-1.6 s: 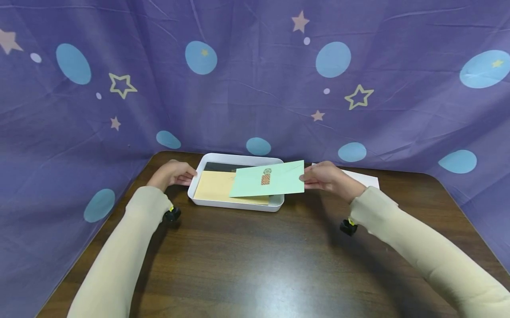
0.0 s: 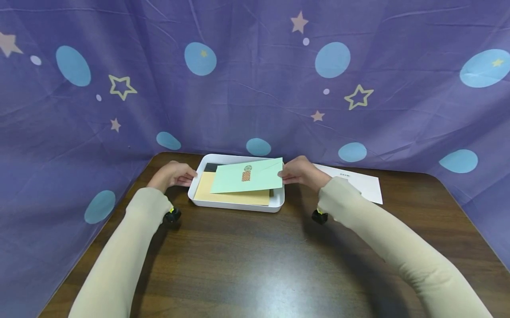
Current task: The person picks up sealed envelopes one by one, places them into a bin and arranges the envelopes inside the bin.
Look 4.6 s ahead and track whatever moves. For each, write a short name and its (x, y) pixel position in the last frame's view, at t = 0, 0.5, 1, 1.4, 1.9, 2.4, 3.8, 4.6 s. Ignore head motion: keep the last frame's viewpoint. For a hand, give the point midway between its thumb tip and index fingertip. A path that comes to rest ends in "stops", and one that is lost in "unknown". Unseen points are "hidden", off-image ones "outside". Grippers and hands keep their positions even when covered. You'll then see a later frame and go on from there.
mint green envelope: (248, 177) (243, 176) (240, 177) (238, 178) (235, 179) (234, 181) stops
right hand: (273, 175) (269, 176) (266, 177) (266, 175) (263, 175) (264, 179) (265, 182) (287, 165)

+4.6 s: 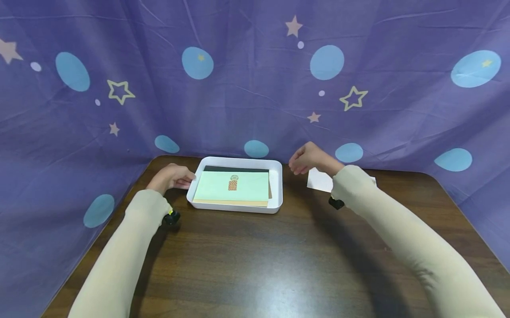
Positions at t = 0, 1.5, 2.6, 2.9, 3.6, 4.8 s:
white envelope: (324, 180) (324, 180) (324, 180) (324, 180) (343, 182) (344, 182)
right hand: (284, 166) (337, 155) (357, 172) (356, 175) (361, 181) (364, 184)

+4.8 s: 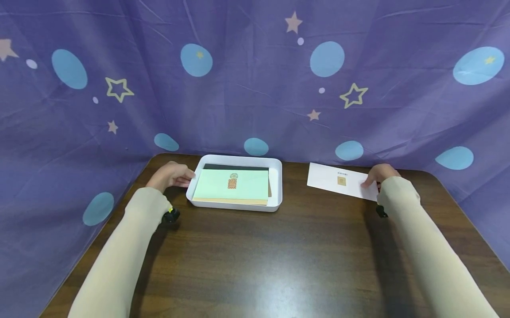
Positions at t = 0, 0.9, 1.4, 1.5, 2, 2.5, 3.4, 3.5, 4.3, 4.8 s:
white envelope: (343, 181) (343, 180) (344, 180) (343, 180) (343, 180) (344, 178) (342, 179) (342, 178) (340, 172) (331, 166)
right hand: (364, 183) (364, 184) (365, 184) (365, 184) (370, 188) (373, 186) (370, 184) (370, 183) (368, 179) (360, 173)

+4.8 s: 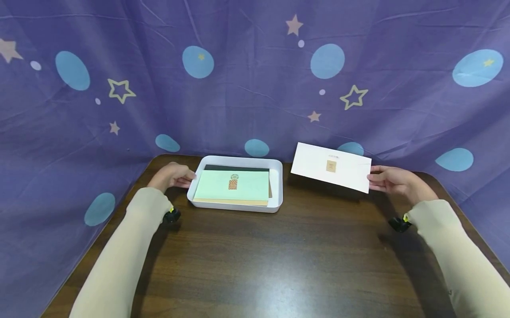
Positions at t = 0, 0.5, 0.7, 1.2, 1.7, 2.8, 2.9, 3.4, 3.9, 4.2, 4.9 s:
white envelope: (331, 167) (320, 164) (315, 164) (304, 167) (292, 172) (275, 179) (274, 179) (270, 177) (263, 177) (257, 178) (248, 180)
right hand: (360, 174) (351, 169) (346, 168) (335, 166) (323, 168) (302, 174) (301, 173) (295, 170) (288, 170) (282, 171) (273, 174)

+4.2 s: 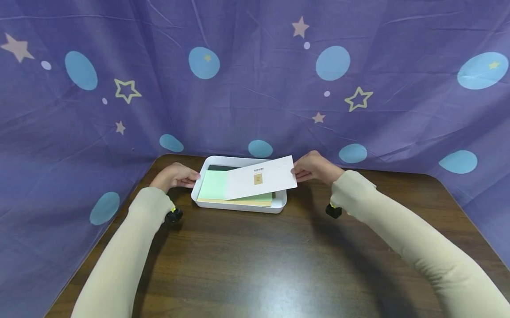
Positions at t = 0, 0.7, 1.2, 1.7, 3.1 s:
white envelope: (261, 178) (252, 180) (247, 181) (241, 182) (237, 186)
right hand: (286, 171) (276, 175) (272, 175) (268, 176) (268, 180)

